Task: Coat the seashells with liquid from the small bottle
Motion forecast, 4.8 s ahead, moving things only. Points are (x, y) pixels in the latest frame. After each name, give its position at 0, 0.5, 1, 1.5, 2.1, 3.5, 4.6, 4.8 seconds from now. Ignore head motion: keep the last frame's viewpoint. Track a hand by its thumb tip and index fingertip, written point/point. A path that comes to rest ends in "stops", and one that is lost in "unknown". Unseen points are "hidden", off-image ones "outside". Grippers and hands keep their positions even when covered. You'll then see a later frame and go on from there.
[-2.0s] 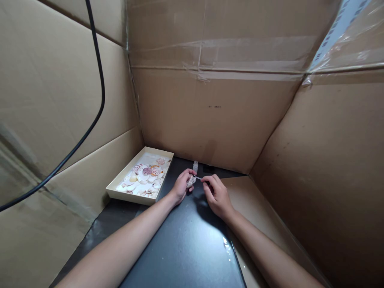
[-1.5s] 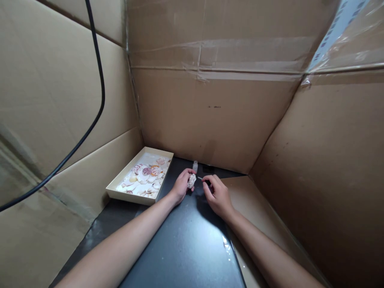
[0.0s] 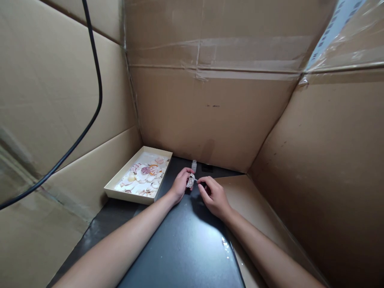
small pale seashell: (190, 182) (190, 181) (190, 181) (184, 174) hidden hidden hidden hidden
black bottle cap with applicator brush: (200, 182) (203, 163) (199, 156) (198, 160) stops
right hand: (201, 185)/(198, 185) (202, 163)/(204, 161) (199, 155)/(198, 151) (196, 160)/(194, 157) (194, 162)/(192, 163) (193, 165)/(188, 161) (196, 161)/(191, 157) (196, 162)/(190, 158)

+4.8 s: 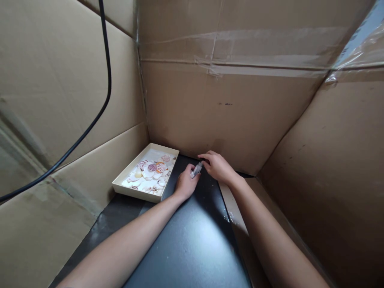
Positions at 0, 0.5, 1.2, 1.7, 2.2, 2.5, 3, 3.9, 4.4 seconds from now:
black bottle cap with applicator brush: (203, 161) (202, 161) (203, 159) (203, 159) (203, 158) (202, 158) (201, 159) (223, 145) (222, 147)
right hand: (203, 162)/(197, 157) (199, 161)/(202, 160) (205, 162)/(198, 157) (206, 162)/(197, 158) (205, 162)/(198, 158) (203, 160)/(197, 156) (202, 161)/(196, 157) (224, 144)/(224, 144) (223, 145)/(222, 145)

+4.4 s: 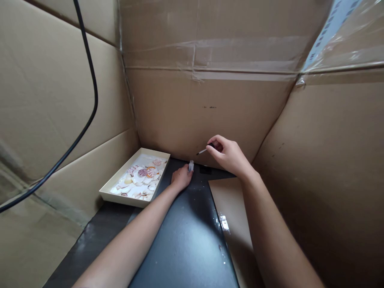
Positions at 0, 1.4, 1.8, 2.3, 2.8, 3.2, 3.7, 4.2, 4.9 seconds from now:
black bottle cap with applicator brush: (208, 149) (205, 176) (200, 179) stops
left hand: (192, 171)/(190, 170) (191, 183)/(194, 174) (192, 181)/(194, 173) stops
right hand: (208, 147)/(208, 147) (203, 177)/(206, 175) (201, 180)/(203, 178) stops

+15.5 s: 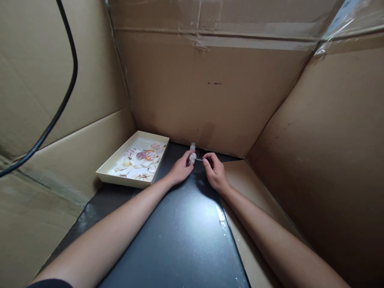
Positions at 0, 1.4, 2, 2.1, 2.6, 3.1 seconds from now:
left hand: (193, 165)/(196, 152) (191, 164)/(195, 151) (190, 164)/(195, 151) (190, 164)/(196, 152) (186, 162)/(190, 155) (185, 163)/(186, 162)

